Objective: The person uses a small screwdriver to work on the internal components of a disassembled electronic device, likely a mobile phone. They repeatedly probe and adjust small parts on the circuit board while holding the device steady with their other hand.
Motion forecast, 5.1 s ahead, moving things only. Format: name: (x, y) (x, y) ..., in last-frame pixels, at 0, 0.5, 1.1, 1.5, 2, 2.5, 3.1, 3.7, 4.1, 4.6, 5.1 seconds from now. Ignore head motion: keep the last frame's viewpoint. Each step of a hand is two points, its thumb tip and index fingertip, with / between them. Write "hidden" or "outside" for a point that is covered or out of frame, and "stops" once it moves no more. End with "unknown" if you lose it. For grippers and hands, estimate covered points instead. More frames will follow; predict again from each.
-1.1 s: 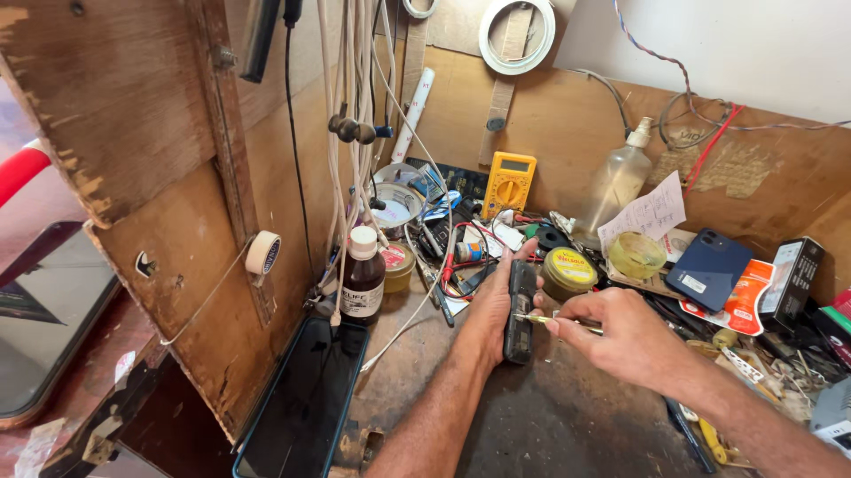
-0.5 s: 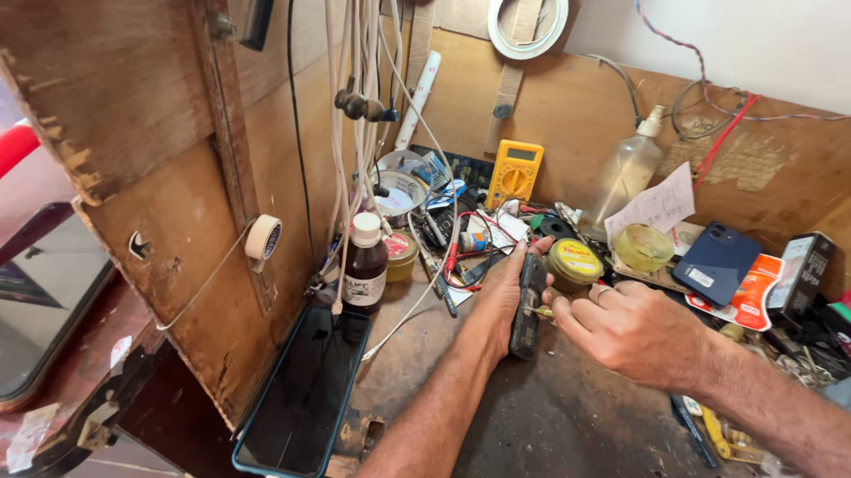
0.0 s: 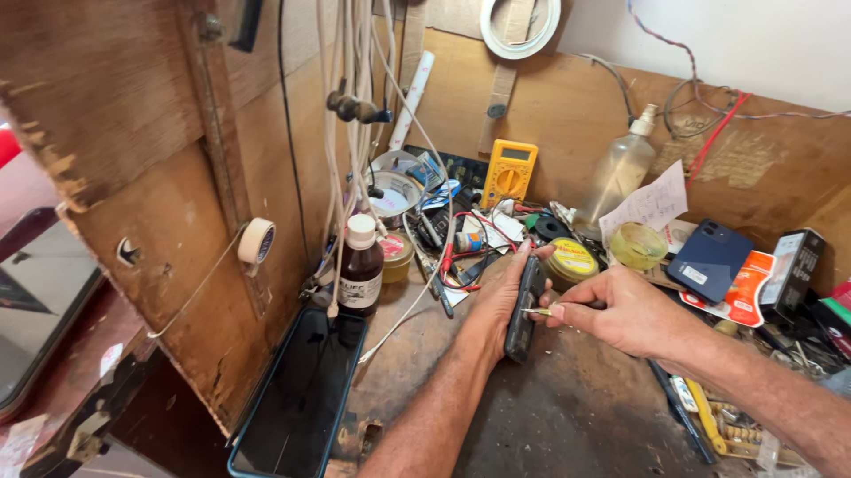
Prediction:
black keypad mobile phone: (525, 309) (523, 313) (523, 313) (525, 311) (525, 313) (541, 310) (538, 308) (536, 301) (535, 299) (555, 309) (557, 311)
small yellow-green screwdriver: (545, 312) (542, 317) (539, 315) (543, 313) (654, 302) (636, 328) hidden hidden hidden hidden hidden
white and blue glue tube: hidden hidden hidden hidden (592, 331) (592, 331) (583, 327) (630, 290) (589, 324) (600, 300) (623, 312)
left hand: (524, 243)/(549, 250) (524, 247)/(548, 258) (525, 246)/(549, 258) (525, 245)/(549, 257) (537, 257)/(537, 263) (556, 276)/(538, 246) (546, 271)/(531, 252) (525, 270)/(518, 254) (514, 266)/(515, 251) (541, 271)/(547, 255) (544, 273)/(552, 257)
right hand: (554, 313)/(549, 320) (564, 338)/(556, 307) (575, 331)/(554, 298) (561, 320)/(567, 317) (660, 318)/(668, 305) (640, 348)/(653, 329) (580, 335)/(606, 330) (633, 294)/(642, 286) (589, 332)/(588, 314) (568, 284)/(567, 293) (578, 301)/(574, 299)

